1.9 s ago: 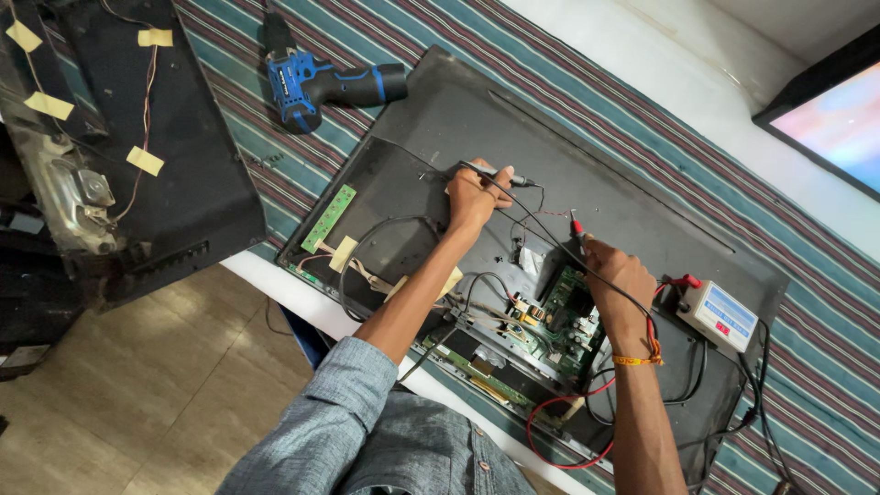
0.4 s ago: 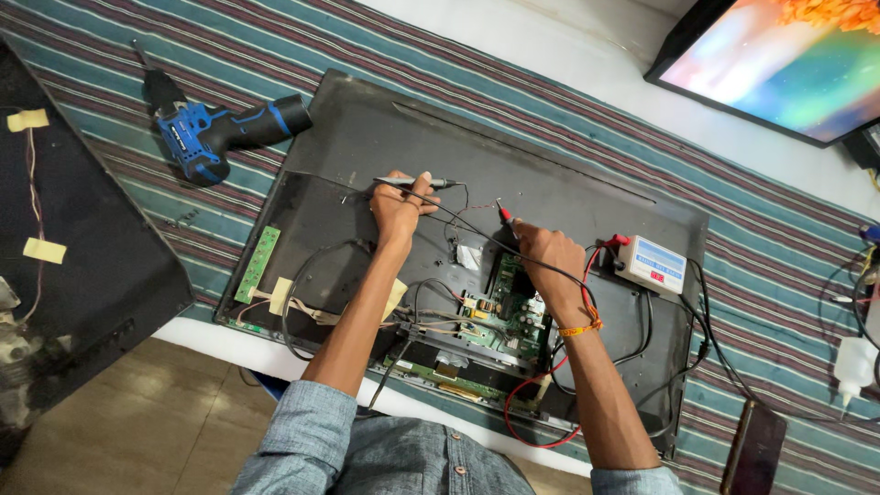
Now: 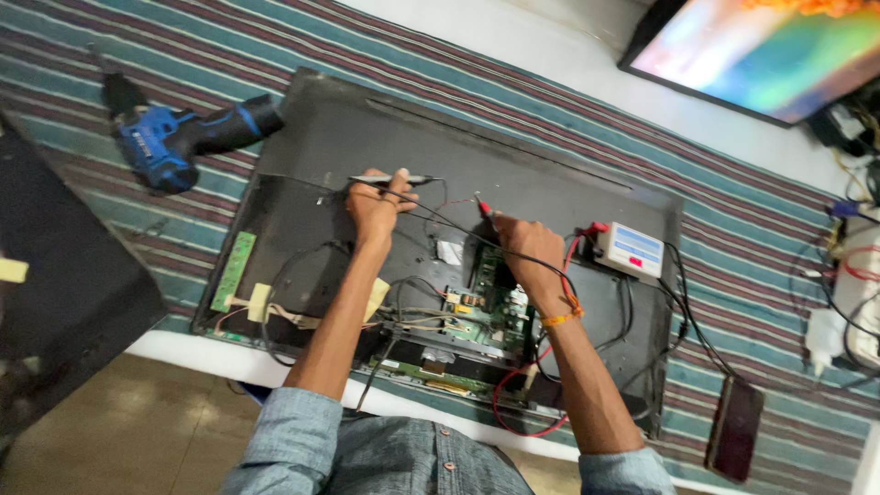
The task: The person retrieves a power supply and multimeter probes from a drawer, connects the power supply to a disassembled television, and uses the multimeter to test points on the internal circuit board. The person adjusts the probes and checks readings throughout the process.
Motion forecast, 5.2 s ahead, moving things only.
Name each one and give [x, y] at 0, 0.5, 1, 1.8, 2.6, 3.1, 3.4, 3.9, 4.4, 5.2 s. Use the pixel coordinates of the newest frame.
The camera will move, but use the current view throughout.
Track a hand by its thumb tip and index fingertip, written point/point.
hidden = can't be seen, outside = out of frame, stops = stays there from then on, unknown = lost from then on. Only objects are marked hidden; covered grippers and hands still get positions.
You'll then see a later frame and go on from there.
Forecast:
grey test probe with red tip: [492, 220] [489, 220] [489, 220] [489, 221] [490, 219] [489, 218] [490, 218] [490, 220] [494, 214] [554, 258]
right hand: [506, 227]/[497, 221] [500, 225]/[491, 220] [499, 225]/[490, 216] [499, 226]/[490, 214] [502, 226]/[491, 215] [501, 225]/[492, 216] [501, 226]/[491, 215] [502, 225]/[493, 219] [507, 222]/[497, 208] [554, 275]/[570, 252]

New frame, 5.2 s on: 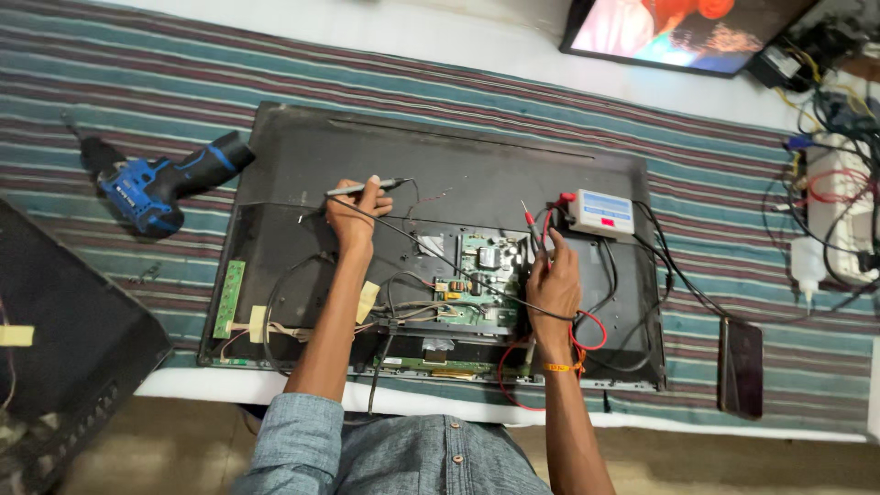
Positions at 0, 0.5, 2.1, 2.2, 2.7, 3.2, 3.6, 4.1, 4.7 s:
grey test probe with black tip: [369, 186] [347, 177] [284, 203] [283, 207] [286, 214] [337, 186] [366, 183] [482, 217] [503, 243]
grey test probe with red tip: [536, 237] [527, 257] [532, 289] stops
black power plug with cord: hidden hidden outside [876, 263] [879, 269] [794, 291] stops
thin black wire: [417, 194] [417, 194] [417, 194] [417, 194] [417, 194] [417, 194] [424, 200] [432, 206] [441, 213]
left hand: [374, 178]/[367, 190] [354, 169]/[346, 176] [275, 197]/[277, 207] [272, 202]/[272, 212] [296, 208]/[291, 214] [346, 179]/[338, 189] [381, 180]/[374, 191] [467, 261]/[475, 241] [435, 209]/[432, 207]
right hand: [541, 255]/[551, 230] [514, 275]/[530, 249] [836, 264]/[849, 269] [824, 265]/[845, 274] [837, 276]/[851, 279] [778, 258]/[784, 249] [517, 252]/[511, 238] [501, 235]/[485, 227] [477, 248]/[477, 235]

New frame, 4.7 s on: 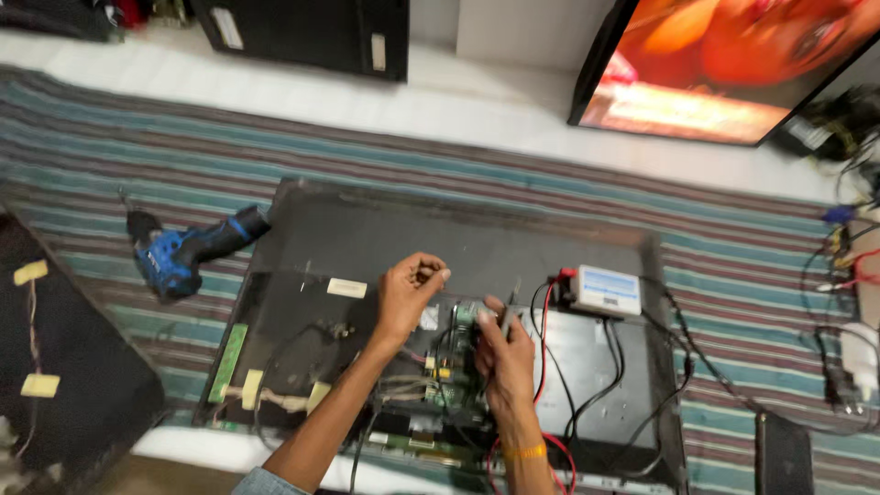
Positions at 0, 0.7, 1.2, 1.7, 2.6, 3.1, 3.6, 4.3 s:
grey test probe with black tip: [510, 313] [429, 323] [433, 332] [428, 341] [439, 347] [438, 352] stops
thin black wire: [444, 282] [399, 328] [404, 336] [407, 349] [413, 358] [416, 362] stops
left hand: [443, 275]/[441, 273] [381, 320]/[399, 326] [389, 332]/[398, 326] [400, 355]/[404, 361] [431, 374]/[423, 354] [408, 358]/[412, 359] stops
right hand: [482, 318]/[485, 303] [409, 333]/[412, 324] [412, 341]/[416, 334] [419, 351]/[425, 335] [428, 361]/[434, 348] [417, 367]/[423, 362] stops

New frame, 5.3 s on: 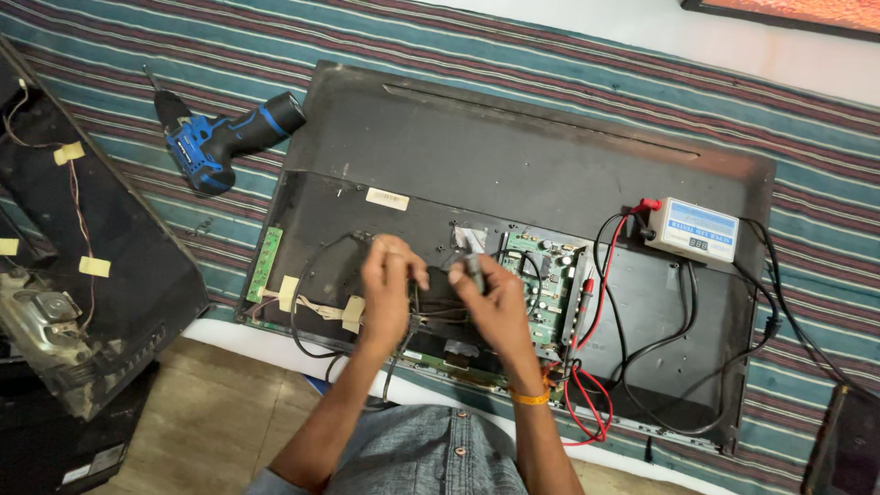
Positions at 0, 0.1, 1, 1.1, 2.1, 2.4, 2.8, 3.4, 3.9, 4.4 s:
grey test probe with black tip: [476, 271] [496, 268] [484, 267] [483, 268] [495, 273] [466, 294] [463, 293] stops
thin black wire: [437, 269] [453, 276] [457, 275] [457, 275] [451, 270] [448, 269] [444, 266] stops
left hand: [402, 249]/[409, 260] [401, 247]/[407, 257] [450, 273]/[444, 274] [447, 272]/[442, 277] [439, 260]/[448, 266] [437, 266]/[450, 267] [438, 266]/[448, 261] [437, 267]/[448, 262] stops
right hand: [456, 275]/[457, 276] [470, 273]/[469, 273] [462, 279]/[462, 281] [460, 279]/[461, 281] [487, 279]/[491, 254] [463, 304]/[477, 285] [458, 303]/[468, 283] stops

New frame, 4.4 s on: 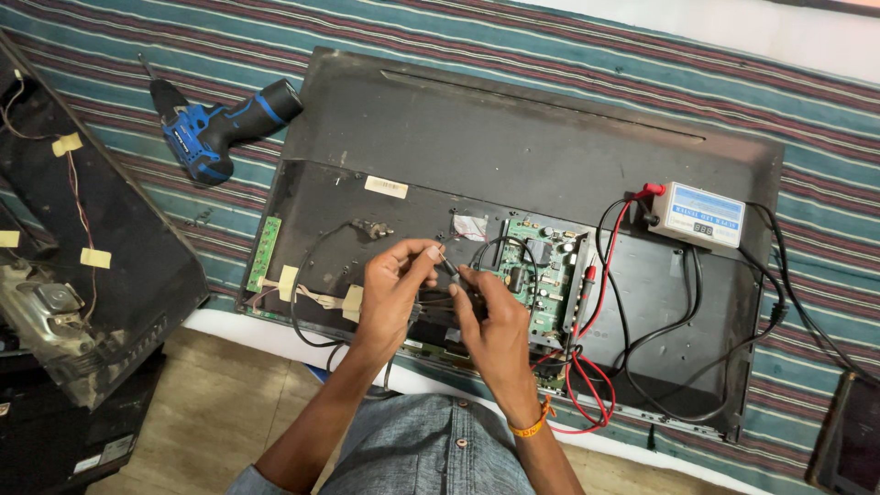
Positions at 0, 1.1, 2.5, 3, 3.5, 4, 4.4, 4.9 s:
grey test probe with black tip: [459, 279] hidden hidden hidden hidden hidden [441, 227] [459, 240]
thin black wire: [441, 254] [454, 264] [447, 278] [439, 274] [442, 276] [438, 255] [389, 195] hidden
left hand: [434, 253]/[442, 249] [428, 272]/[444, 252] [430, 285]/[438, 268] [431, 263]/[433, 273] [425, 283]/[435, 269] [433, 251]/[430, 256] [392, 193]/[392, 200] [395, 206]/[390, 192]
right hand: [454, 288]/[466, 274] [458, 272]/[457, 269] [450, 287]/[449, 276] [444, 285]/[447, 272] [445, 286]/[446, 277] [441, 269]/[448, 246] [491, 265]/[499, 244] [660, 288]/[661, 269]

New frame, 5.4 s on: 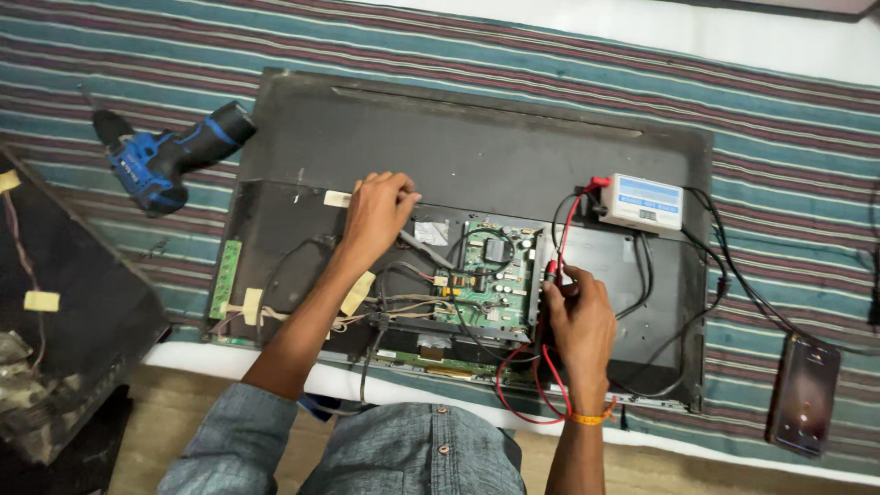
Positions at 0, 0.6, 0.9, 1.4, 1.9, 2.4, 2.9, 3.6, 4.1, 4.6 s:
grey test probe with red tip: [549, 289] [549, 283] [633, 266] [466, 225] [453, 229] [457, 226] [440, 232] [430, 231] stops
thin red wire: hidden hidden hidden [426, 207] [427, 209] [425, 209] [419, 208] [407, 208] stops
left hand: [417, 195]/[410, 185] [413, 207]/[408, 195] [414, 210]/[399, 188] [428, 207]/[423, 203] [427, 213]/[430, 205] [419, 212]/[424, 207] [416, 212]/[420, 205] [408, 212]/[397, 180] [407, 214]/[389, 169] [407, 215]/[387, 170]
right hand: [550, 284]/[567, 272] [556, 282]/[564, 270] [645, 264]/[654, 250] [467, 230]/[470, 210] [453, 233]/[454, 213] [457, 230]/[460, 210] [440, 238]/[441, 221] [433, 235]/[433, 218] stops

